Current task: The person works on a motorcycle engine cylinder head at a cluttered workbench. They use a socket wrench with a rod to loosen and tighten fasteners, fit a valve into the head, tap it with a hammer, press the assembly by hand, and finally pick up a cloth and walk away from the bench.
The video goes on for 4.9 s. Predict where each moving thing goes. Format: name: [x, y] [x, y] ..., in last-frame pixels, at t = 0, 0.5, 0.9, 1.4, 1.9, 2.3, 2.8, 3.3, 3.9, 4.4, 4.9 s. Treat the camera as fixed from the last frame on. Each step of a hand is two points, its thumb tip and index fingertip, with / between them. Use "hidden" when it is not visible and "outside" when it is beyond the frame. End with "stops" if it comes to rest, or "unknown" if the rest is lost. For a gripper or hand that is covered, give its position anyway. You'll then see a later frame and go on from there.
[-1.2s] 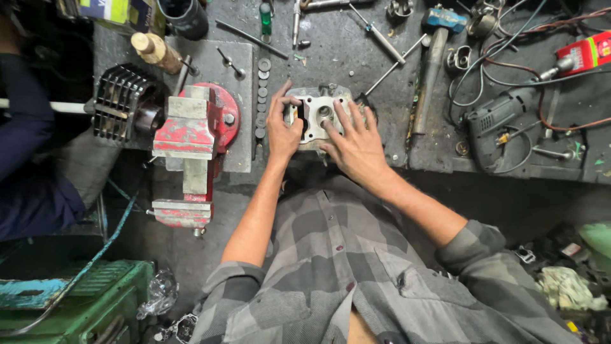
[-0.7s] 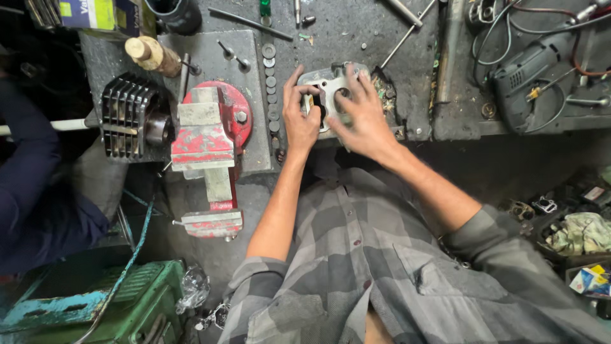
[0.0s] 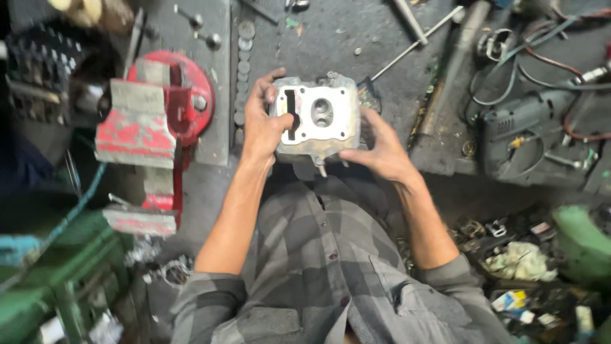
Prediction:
aluminium cylinder head: [317, 118] [345, 145] [342, 142] [317, 106] stops
steel socket wrench with cross rod: [412, 24] [412, 24] [412, 24] [412, 24] [410, 14] [366, 160] [323, 218] [392, 203] [381, 215] [351, 279] [347, 319]
left hand: [290, 120]/[273, 99] [312, 139]/[297, 114] [309, 139]/[295, 113] [290, 116]/[286, 105] [296, 119]/[289, 93] [345, 166]/[322, 112] [311, 204]/[309, 190] [368, 199]/[370, 186] [366, 219]/[362, 211] [341, 272]/[341, 260] [341, 302]/[340, 291]
right hand: [342, 154]/[352, 109] [390, 128]/[383, 113] [388, 128]/[378, 110] [347, 120]/[351, 95] [403, 26]/[412, 10] [387, 89]/[394, 66] [337, 193]/[334, 180] [392, 195]/[385, 191] [371, 206]/[364, 207] [350, 250]/[345, 249] [353, 280]/[345, 273]

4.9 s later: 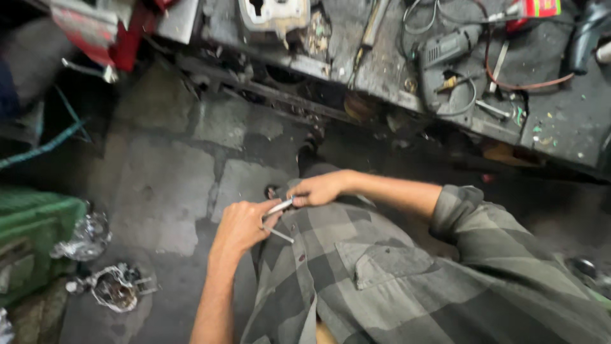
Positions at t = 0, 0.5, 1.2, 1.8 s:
steel socket wrench with cross rod: [276, 209] [234, 242] [232, 209] [209, 198]
left hand: [276, 213]/[277, 202] [247, 237]/[241, 229] [247, 212]/[244, 205] [223, 205]/[219, 204]
right hand: [295, 206]/[289, 205] [347, 160]/[352, 158] [280, 90]/[287, 71] [273, 77]/[281, 67]

